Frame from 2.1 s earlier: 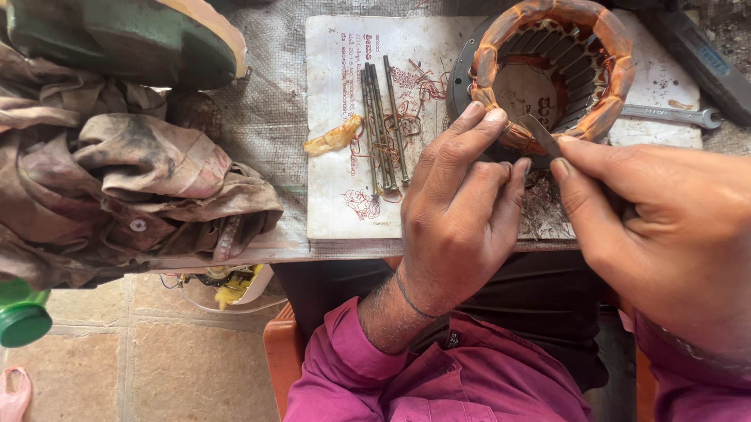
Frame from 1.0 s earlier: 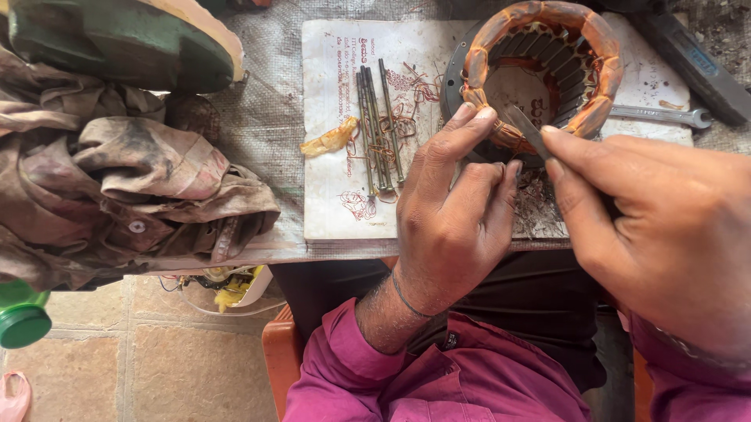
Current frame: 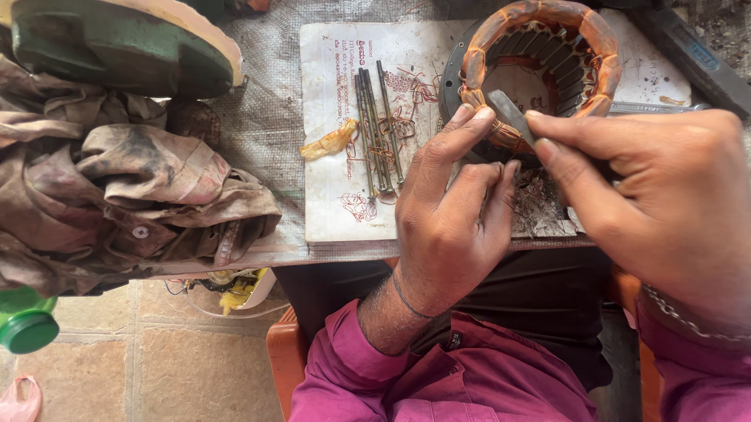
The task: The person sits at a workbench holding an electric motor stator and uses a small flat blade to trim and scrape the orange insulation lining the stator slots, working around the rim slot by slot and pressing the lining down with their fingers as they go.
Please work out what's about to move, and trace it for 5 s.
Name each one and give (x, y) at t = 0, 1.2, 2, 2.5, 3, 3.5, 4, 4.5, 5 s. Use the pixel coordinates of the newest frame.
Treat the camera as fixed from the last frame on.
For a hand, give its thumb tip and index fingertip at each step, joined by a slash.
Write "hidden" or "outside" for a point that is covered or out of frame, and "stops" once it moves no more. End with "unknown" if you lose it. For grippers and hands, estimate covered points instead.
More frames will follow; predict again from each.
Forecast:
small flat metal blade: (513, 117) (539, 99) (512, 120) (515, 125) (537, 147) stops
left hand: (512, 166)/(497, 167) (500, 171)/(509, 131) (497, 176)/(512, 144) stops
right hand: (538, 139)/(530, 107) (568, 133)/(562, 94) (537, 165)/(537, 127) (535, 175)/(535, 130) (560, 204)/(563, 158) (558, 215)/(560, 161) (552, 215)/(557, 159) (552, 222)/(556, 163) (551, 222)/(556, 164)

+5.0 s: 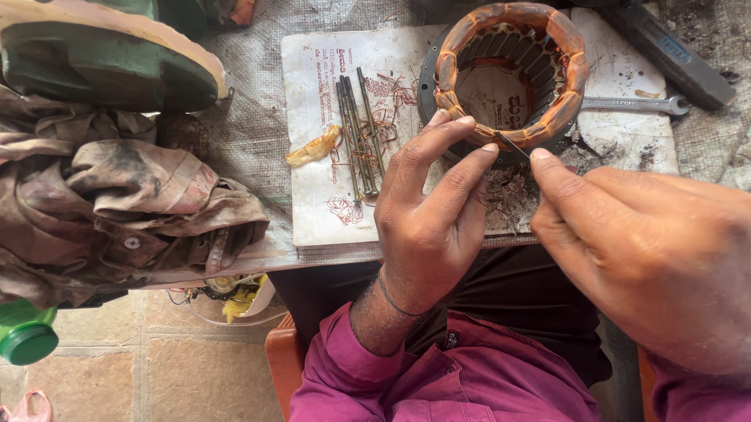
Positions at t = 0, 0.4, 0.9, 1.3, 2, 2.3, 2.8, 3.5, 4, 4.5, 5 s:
small flat metal blade: (515, 147) (512, 147) (515, 145) (513, 151) (517, 158) (524, 153) (574, 137) (575, 135) (546, 127) (502, 140) (493, 136)
left hand: (479, 173)/(490, 147) (478, 172)/(489, 146) (481, 173)/(487, 148) (479, 171)/(482, 145) (479, 168)/(480, 140) (476, 167)/(478, 139) (473, 158)/(482, 121) (477, 148)/(479, 117) (487, 153)/(459, 92) (485, 167)/(423, 80) (487, 163)/(430, 76)
right hand: (535, 218)/(536, 160) (530, 216)/(530, 156) (537, 218)/(534, 159) (536, 217)/(533, 164) (549, 200)/(543, 164) (566, 166)/(545, 144) (625, 156)/(599, 137) (627, 154)/(609, 130) (583, 152)/(592, 132) (545, 175)/(531, 127) (537, 168)/(522, 128)

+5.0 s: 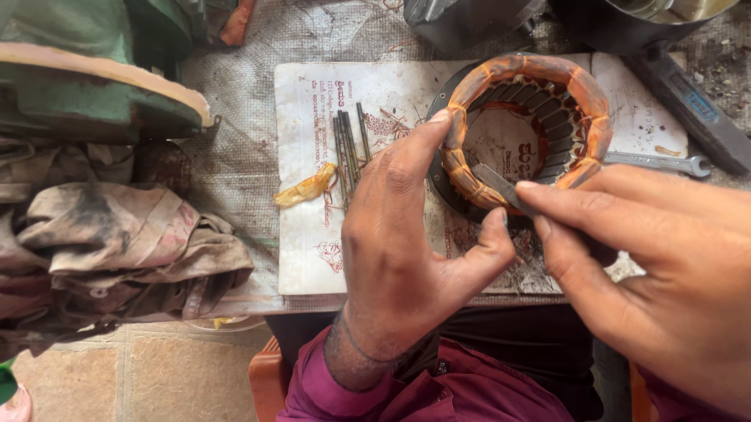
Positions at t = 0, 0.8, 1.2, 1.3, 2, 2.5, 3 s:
small flat metal blade: (500, 186) (495, 178) (493, 177) (499, 183) (490, 176) (491, 177) (587, 131)
left hand: (492, 215)/(436, 126) (490, 206)/(431, 127) (485, 205)/(432, 128) (485, 204)/(433, 130) (485, 202)/(430, 129) (484, 199)/(429, 126) (478, 209)/(495, 179)
right hand: (544, 225)/(532, 182) (536, 215)/(527, 183) (535, 215)/(522, 180) (536, 217)/(522, 182) (530, 211)/(516, 179) (526, 215)/(514, 183) (621, 181)/(611, 139)

